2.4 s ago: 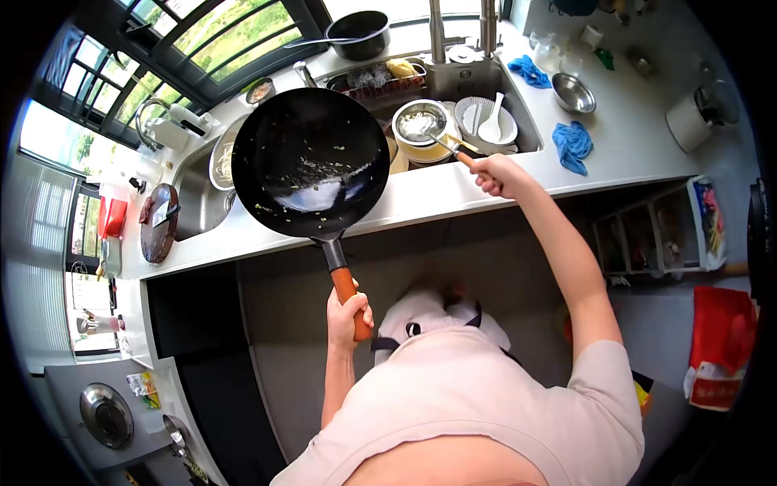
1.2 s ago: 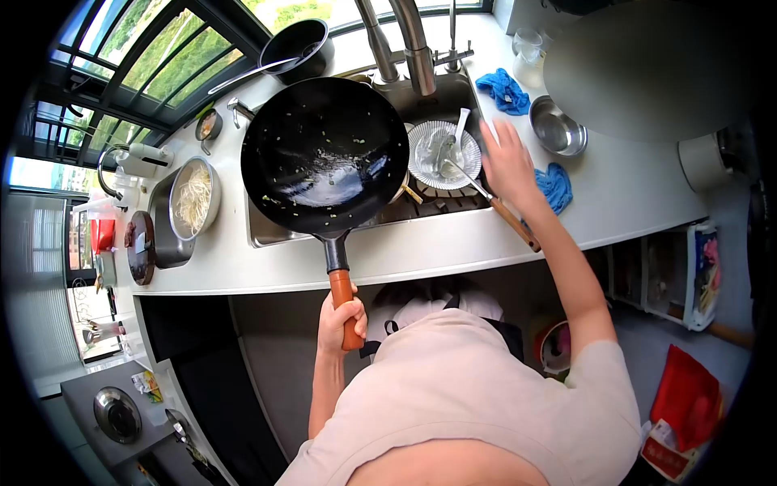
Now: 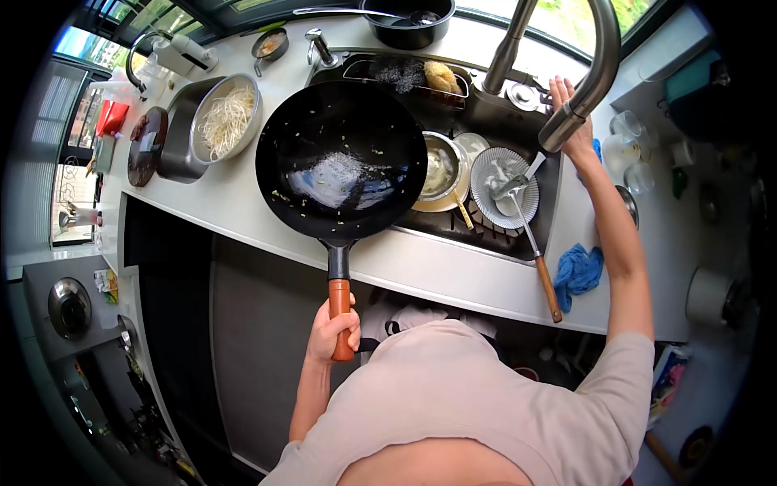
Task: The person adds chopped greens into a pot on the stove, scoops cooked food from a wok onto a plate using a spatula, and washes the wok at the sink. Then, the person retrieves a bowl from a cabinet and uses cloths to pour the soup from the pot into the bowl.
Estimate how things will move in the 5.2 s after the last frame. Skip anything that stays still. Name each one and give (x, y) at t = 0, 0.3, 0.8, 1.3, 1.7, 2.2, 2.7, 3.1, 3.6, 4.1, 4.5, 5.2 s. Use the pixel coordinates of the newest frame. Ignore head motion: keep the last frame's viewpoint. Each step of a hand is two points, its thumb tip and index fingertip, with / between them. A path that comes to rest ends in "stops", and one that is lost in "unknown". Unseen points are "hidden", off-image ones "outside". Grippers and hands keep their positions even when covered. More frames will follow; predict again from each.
black wok with wooden handle: (341, 162) (347, 157) (336, 160) (317, 162) (318, 168) (329, 173) (396, 178) (392, 178) (366, 178) (345, 191) (327, 203) (322, 208)
yellow loofah sponge: (441, 78) (441, 78) (441, 78) (438, 75) (435, 72) (387, 174) (338, 132) (450, 147) (419, 177) (367, 159) (355, 163) (340, 202)
left hand: (354, 318)/(352, 302) (356, 312)/(354, 296) (342, 306)/(344, 292) (327, 303)/(328, 291) (322, 313)/(323, 300) (326, 321)/(328, 307) (362, 333)/(360, 313) (359, 330)/(357, 312) (351, 327)/(348, 311) (345, 336)/(342, 319) (334, 346)/(331, 331) (342, 350)/(337, 335)
right hand: (555, 107)/(553, 78) (558, 108)/(546, 79) (439, 81)/(427, 76) (414, 56)/(414, 56) (444, 77)/(443, 69) (409, 171)/(397, 163) (349, 132)/(340, 115) (443, 158)/(439, 150) (423, 176)/(424, 169) (384, 165)/(379, 156) (366, 169)/(369, 158) (356, 199)/(360, 195)

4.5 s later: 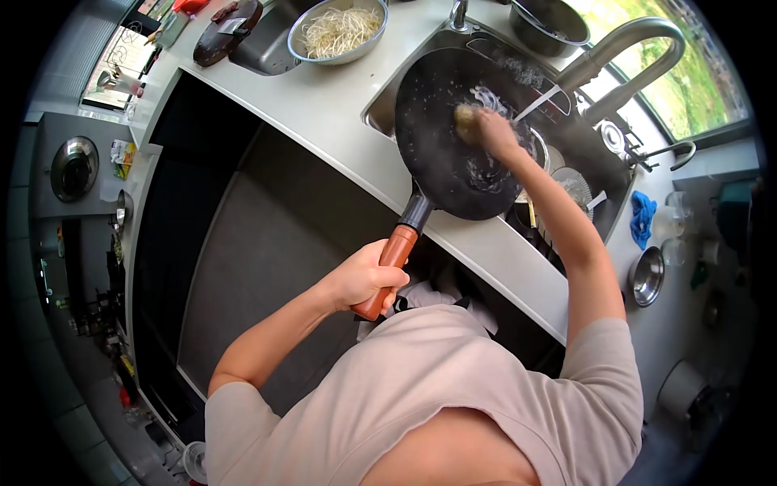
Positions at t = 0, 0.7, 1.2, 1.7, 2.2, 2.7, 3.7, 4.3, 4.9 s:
black wok with wooden handle: (464, 134) (455, 137) (456, 139) (454, 138) (468, 134) (470, 133) (468, 136) (486, 137) (457, 92)
yellow loofah sponge: (467, 120) (442, 147) (437, 129) (454, 194) (437, 138) (441, 136) (483, 96) (525, 181) (548, 84)
left hand: (407, 279)/(404, 264) (411, 287)/(407, 270) (411, 292)/(406, 274) (410, 290)/(406, 271) (415, 288)/(408, 269) (414, 289)/(407, 270) (419, 290)/(412, 272) (424, 287)/(419, 268) (389, 258)/(385, 238)
right hand: (469, 131)/(474, 124) (449, 153)/(454, 152) (449, 135)/(451, 135) (463, 195)/(454, 187) (456, 143)/(450, 136) (450, 144)/(452, 138) (491, 99)/(492, 98) (537, 176)/(530, 174) (581, 227)/(590, 225)

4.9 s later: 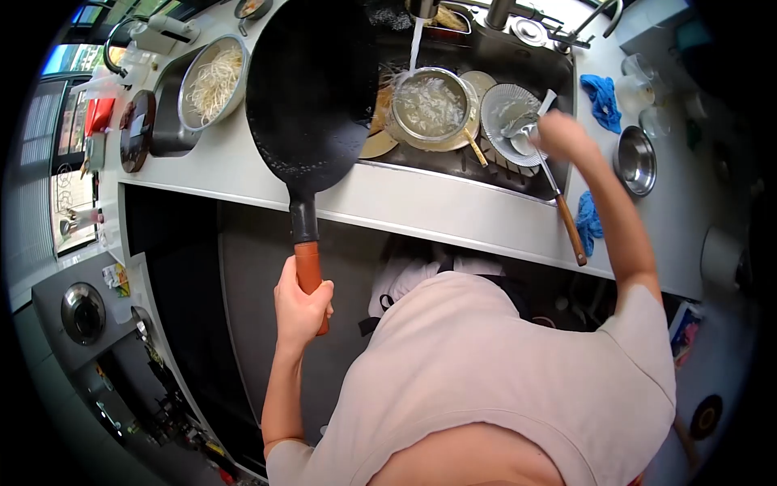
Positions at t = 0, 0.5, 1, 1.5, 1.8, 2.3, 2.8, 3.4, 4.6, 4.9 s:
black wok with wooden handle: (312, 92) (284, 105) (244, 165) (251, 186) (246, 175) (252, 170) (251, 173) stops
metal spatula with wooden handle: (551, 182) (556, 169) (443, 106) (434, 110) (428, 112) (421, 127) (425, 131) (412, 148) (402, 156) (394, 139)
yellow loofah sponge: (448, 17) (448, 17) (448, 17) (448, 17) (448, 17) (448, 17) (448, 17) (448, 17) (471, 55) (408, 58)
left hand: (328, 283)/(319, 265) (316, 278)/(305, 260) (328, 311)/(319, 292) (326, 313)/(325, 294) (312, 297)/(320, 275) (295, 299)/(328, 274) (308, 291)/(334, 271) (432, 169)/(442, 172) (419, 226)/(415, 232) (398, 197)/(390, 210)
right hand: (534, 143)/(545, 136) (575, 206)/(577, 204) (484, 146)/(485, 139) (468, 141)/(474, 122) (463, 148)/(470, 133) (458, 162)/(464, 146) (462, 169)/(468, 153) (426, 194)/(431, 176) (476, 55)/(476, 42) (432, 55)/(423, 40)

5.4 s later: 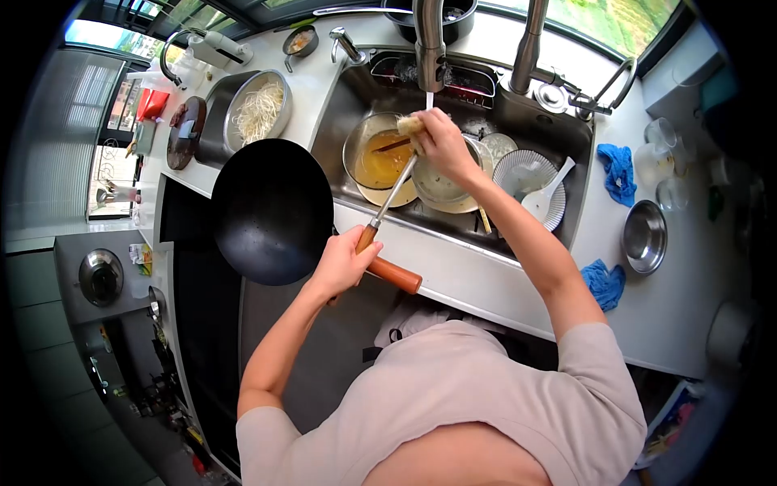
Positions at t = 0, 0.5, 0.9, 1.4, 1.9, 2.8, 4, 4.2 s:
metal spatula with wooden handle: (390, 199) (388, 191) (389, 189) (393, 190) (396, 193) (408, 193) (396, 168) (395, 178)
yellow loofah sponge: (410, 126) (414, 116) (431, 124) (406, 143) (443, 117) (428, 111) (495, 171) (528, 204)
left hand: (380, 245)/(370, 252) (378, 238)/(369, 246) (379, 236)/(372, 247) (386, 232)/(375, 243) (388, 242)/(376, 253) (391, 216)/(396, 233) (382, 188)/(388, 204) (380, 200)/(388, 216)
right hand: (422, 128)/(414, 117) (423, 123)/(415, 116) (440, 127)/(435, 119) (419, 151)/(411, 136) (447, 122)/(444, 116) (438, 117)/(437, 107) (506, 181)/(500, 163) (534, 186)/(536, 162)

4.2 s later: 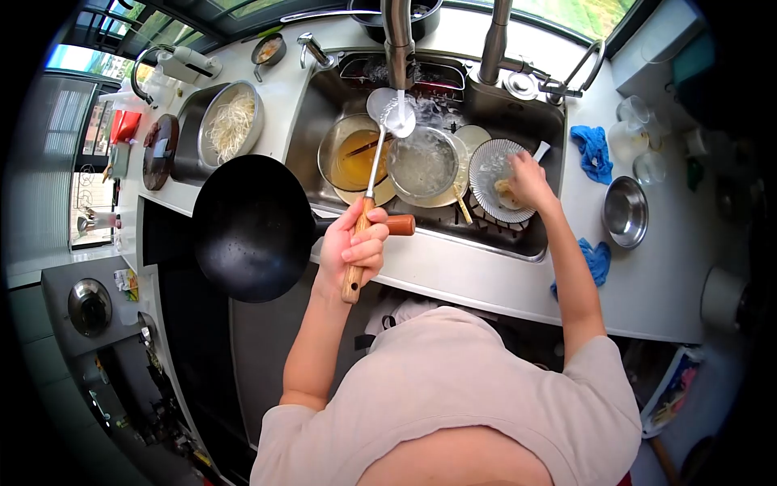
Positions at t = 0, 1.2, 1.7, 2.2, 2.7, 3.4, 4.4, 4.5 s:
black wok with wooden handle: (253, 227) (250, 236) (243, 236) (192, 294) (169, 373) (158, 404) (148, 383) (149, 382)
metal spatula with wooden handle: (373, 176) (414, 180) (385, 191) (328, 235) (172, 310) (164, 402) (155, 384) (155, 384)
yellow loofah sponge: (506, 192) hidden (528, 191) (528, 191) hidden hidden hidden hidden
left hand: (360, 200)/(369, 215) (356, 218)/(378, 212) (340, 305)/(336, 304) (272, 387)/(269, 378) (216, 411)/(217, 409) (176, 413)/(178, 413) (160, 402)/(161, 402) (160, 402)/(161, 400)
right hand: (510, 173)/(510, 150) (446, 225)/(448, 210) (432, 235)/(436, 223) (364, 252)/(369, 245) (190, 332)/(193, 322) (163, 404)/(167, 405) (167, 398)/(168, 396) (169, 400)/(170, 399)

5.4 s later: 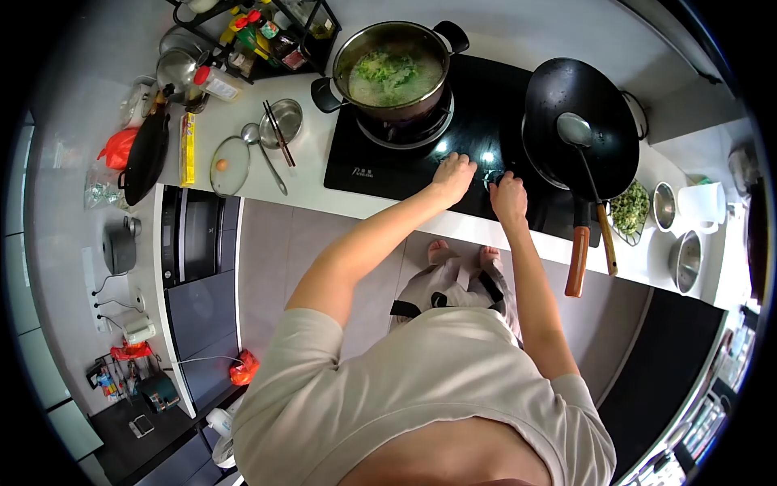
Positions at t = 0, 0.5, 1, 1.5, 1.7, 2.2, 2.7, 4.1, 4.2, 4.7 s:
steel soup ladle: (262, 153) (262, 153) (262, 153) (262, 153) (261, 150) (236, 149) (284, 97) (402, 83) (399, 83) (414, 67)
left hand: (465, 179)/(466, 170) (445, 222)/(455, 205) (415, 231)/(415, 215) (313, 197)/(306, 193) (282, 179)/(270, 188) (257, 184)/(253, 182) (295, 147)/(306, 137) (276, 137)/(283, 136) (276, 137)/(283, 137) (279, 130)/(287, 131)
right hand: (492, 186)/(508, 179) (503, 186)/(505, 179) (503, 186)/(502, 178) (470, 203)/(471, 173) (446, 216)/(441, 192) (360, 202)/(354, 189) (327, 156)/(324, 149) (428, 84)/(432, 95) (422, 84)/(420, 96) (441, 84)/(443, 83)

